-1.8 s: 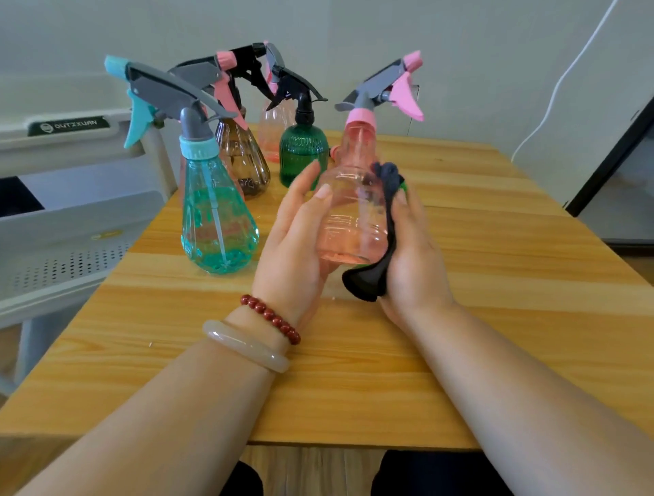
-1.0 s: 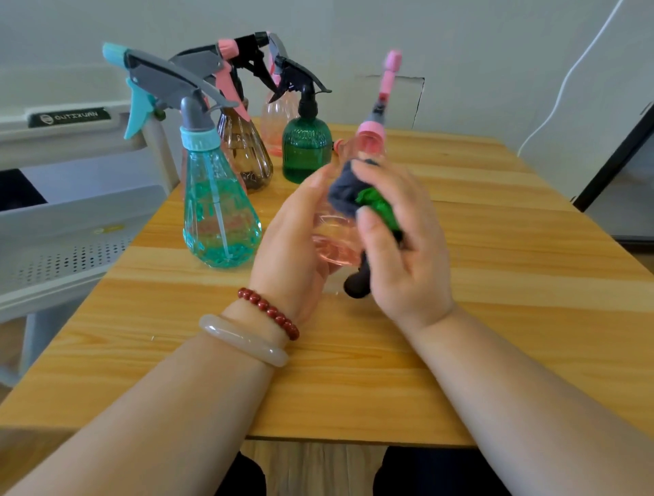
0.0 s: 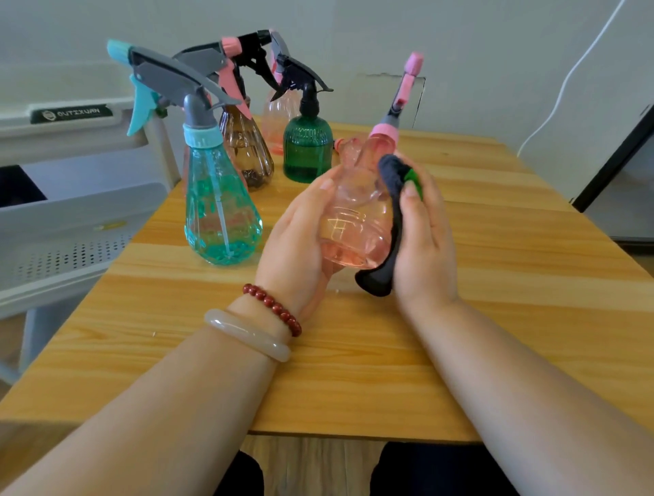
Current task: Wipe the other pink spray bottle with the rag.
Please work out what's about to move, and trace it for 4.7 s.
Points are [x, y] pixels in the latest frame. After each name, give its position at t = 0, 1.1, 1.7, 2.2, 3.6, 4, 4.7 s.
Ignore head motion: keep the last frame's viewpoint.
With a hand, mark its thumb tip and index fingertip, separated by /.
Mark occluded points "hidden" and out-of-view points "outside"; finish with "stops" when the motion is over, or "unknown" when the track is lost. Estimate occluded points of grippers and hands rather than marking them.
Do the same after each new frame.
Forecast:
pink ribbed spray bottle: [362, 200] [319, 200] [335, 189] [351, 189] [360, 209] [340, 196] [324, 182]
dark gray and green rag: [392, 220] [340, 208] [361, 206] [378, 206] [392, 217] [371, 218] [349, 222]
left hand: [329, 186]/[351, 167] [308, 175]/[342, 171] [313, 172]/[350, 169] [321, 175]/[354, 170] [339, 189]/[354, 188] [317, 175]/[353, 182] [308, 169]/[353, 171]
right hand: [401, 186]/[389, 156] [346, 205]/[332, 167] [371, 195]/[356, 157] [387, 190]/[377, 153] [393, 181]/[393, 167] [376, 190]/[370, 163] [349, 209]/[341, 164]

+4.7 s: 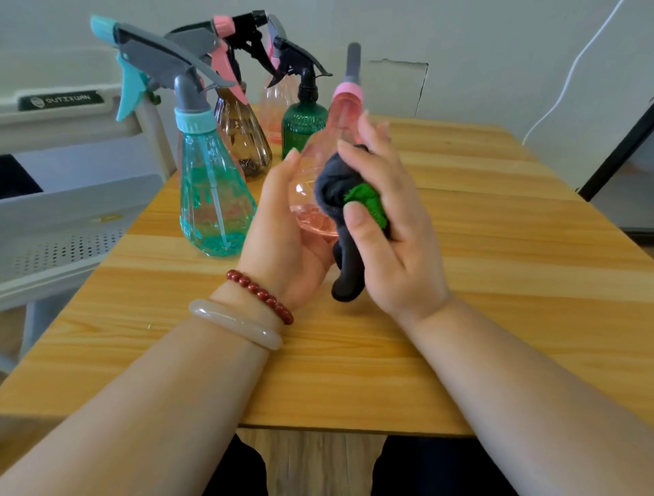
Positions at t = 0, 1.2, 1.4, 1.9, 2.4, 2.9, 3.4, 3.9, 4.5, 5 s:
pink ribbed spray bottle: [324, 169] [382, 198] [374, 216] [367, 224] [325, 244] [343, 254] [341, 261] stops
dark gray and green rag: [349, 210] [443, 207] [430, 218] [446, 199] [397, 239] [368, 267] [371, 270] [371, 270] [373, 281] [386, 303]
left hand: [307, 154]/[353, 157] [409, 256]/[397, 140] [396, 271]/[397, 157] [414, 268]/[382, 163] [375, 268]/[328, 196] [346, 199]/[342, 228] [342, 202]/[339, 237] [341, 200]/[340, 239] [344, 199]/[343, 235] [347, 202]/[351, 223]
right hand: [350, 195]/[341, 149] [436, 158]/[386, 163] [416, 172]/[383, 170] [465, 146]/[437, 155] [396, 195]/[385, 183] [362, 198]/[342, 185] [366, 211]/[349, 190] [376, 209]/[351, 184] [369, 215]/[338, 220] [373, 234]/[351, 254]

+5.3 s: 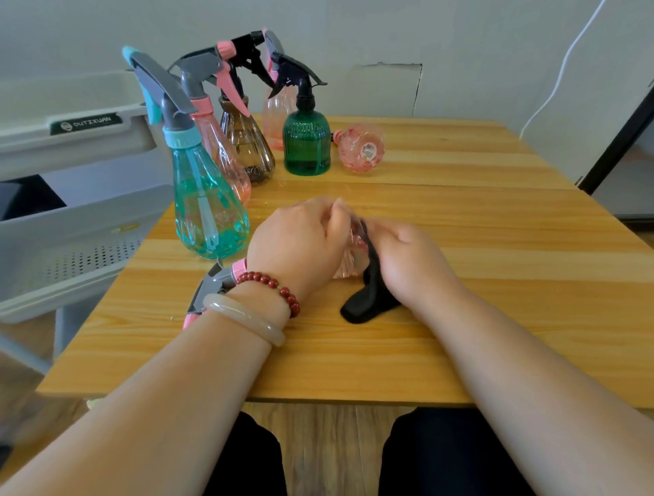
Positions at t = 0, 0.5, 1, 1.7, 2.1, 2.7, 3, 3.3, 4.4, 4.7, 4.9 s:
pink ribbed spray bottle: [339, 255] [341, 257] [333, 261] [335, 259] [335, 259] [330, 263] [338, 258] [336, 256] [334, 258] [332, 254] [319, 250]
dark gray and green rag: [370, 283] [362, 276] [353, 286] [352, 287] [357, 282] [356, 279] [372, 291] [364, 294] [359, 302] [379, 265] [362, 276]
left hand: [337, 197]/[339, 226] [336, 197]/[340, 230] [337, 195]/[349, 216] [340, 198]/[345, 233] [332, 195]/[336, 221] [333, 197]/[331, 236] [332, 198]/[337, 233] [331, 195]/[343, 225] [327, 193]/[329, 226] [329, 197]/[339, 203] [297, 193]/[315, 167]
right hand: [361, 217]/[334, 222] [360, 202]/[345, 202] [376, 205]/[354, 205] [366, 196]/[345, 208] [360, 199]/[343, 204] [358, 199]/[341, 190] [363, 210]/[346, 237] [362, 202]/[338, 210] [366, 229]/[348, 204] [393, 193]/[364, 187] [335, 205]/[325, 174]

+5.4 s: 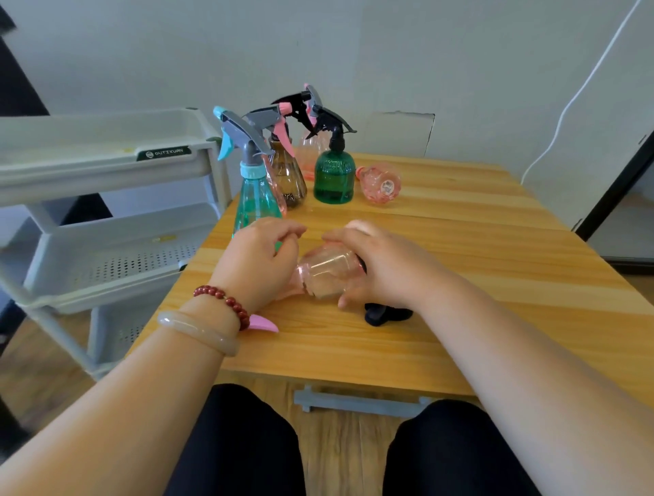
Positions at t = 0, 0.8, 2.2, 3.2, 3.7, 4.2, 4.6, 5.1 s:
pink ribbed spray bottle: [319, 274] [389, 238] [338, 178] [330, 146] stops
dark gray and green rag: [382, 307] [404, 303] [388, 267] [387, 228] [385, 232] [403, 245] [409, 252] [412, 267]
pink cone-shaped spray bottle: [378, 184] [378, 184] [378, 184] [376, 178] [382, 183] [416, 194] [416, 200] [397, 222]
left hand: [289, 229]/[304, 220] [368, 235]/[345, 206] [341, 202]/[303, 155] [369, 206]/[372, 184] [371, 208]/[368, 187] [382, 192]/[374, 187] [436, 161]/[396, 190] [415, 233]/[391, 185]
right hand: [334, 305]/[318, 228] [370, 273]/[389, 234] [396, 234]/[395, 197] [363, 186]/[393, 155] [371, 191]/[395, 167] [400, 196]/[432, 179] [394, 218]/[428, 187] [430, 210]/[411, 214]

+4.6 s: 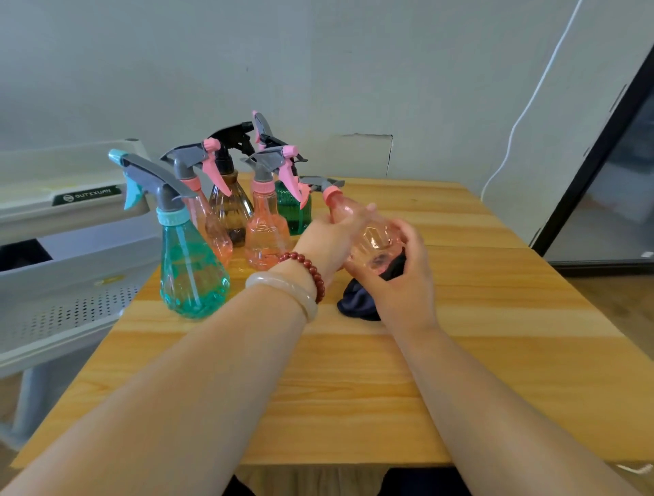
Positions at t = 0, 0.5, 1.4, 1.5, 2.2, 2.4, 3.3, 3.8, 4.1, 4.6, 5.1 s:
dark gray and green rag: [364, 295] [369, 309] [367, 255] [367, 237] [350, 233] [381, 238] [346, 199] [365, 232] [377, 220] [360, 246] [372, 249]
pink cone-shaped spray bottle: [368, 235] [351, 258] [321, 265] [322, 265] [329, 275] [329, 276] [328, 276] [327, 274] [331, 276] [337, 275] [339, 273]
left hand: [382, 195]/[349, 223] [369, 272]/[342, 219] [319, 231]/[279, 185] [318, 211]/[303, 195] [302, 192]/[313, 186] [298, 192]/[309, 187] [304, 194]/[314, 176] [309, 194]/[314, 176] [323, 250]/[313, 207] [333, 260]/[332, 230] [333, 260]/[330, 235]
right hand: [344, 259]/[379, 222] [383, 245]/[364, 250] [365, 183]/[381, 205] [369, 155]/[382, 181] [365, 162]/[357, 177] [410, 154]/[413, 173] [341, 184]/[325, 166] [372, 209]/[364, 189] [377, 198]/[388, 188] [354, 241]/[347, 232] [368, 224]/[364, 214]

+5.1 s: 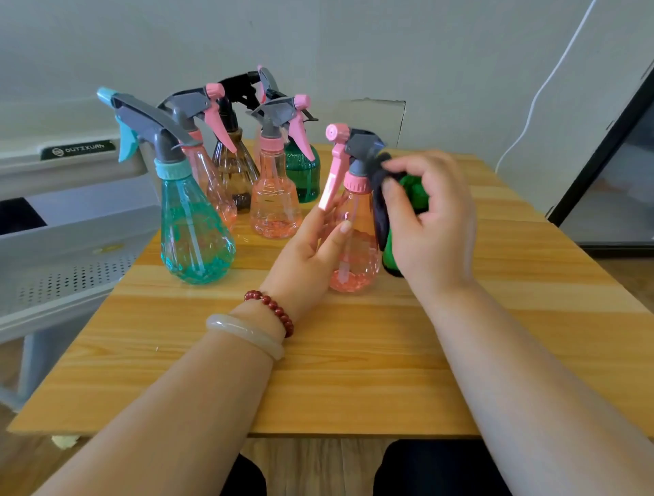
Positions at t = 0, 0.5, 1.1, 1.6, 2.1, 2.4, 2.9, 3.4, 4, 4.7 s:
dark gray and green rag: [393, 210] [376, 211] [372, 214] [361, 224] [365, 232] [363, 235] [359, 250] [358, 256] [351, 256] [348, 248]
pink cone-shaped spray bottle: [355, 238] [344, 234] [338, 235] [331, 239] [337, 247] [333, 245] stops
left hand: [348, 223]/[347, 195] [338, 218]/[334, 189] [341, 226]/[333, 194] [347, 227]/[331, 190] [354, 230]/[330, 191] [352, 222]/[331, 186] [346, 227]/[332, 185] [345, 226]/[321, 185] [333, 214]/[322, 172] [333, 219]/[322, 177]
right hand: [391, 181]/[387, 170] [369, 181]/[363, 171] [371, 181]/[365, 170] [354, 192]/[349, 173] [365, 194]/[368, 168] [355, 203]/[352, 172] [356, 204]/[342, 182] [354, 205]/[329, 202] [353, 204]/[334, 190] [361, 196]/[364, 156]

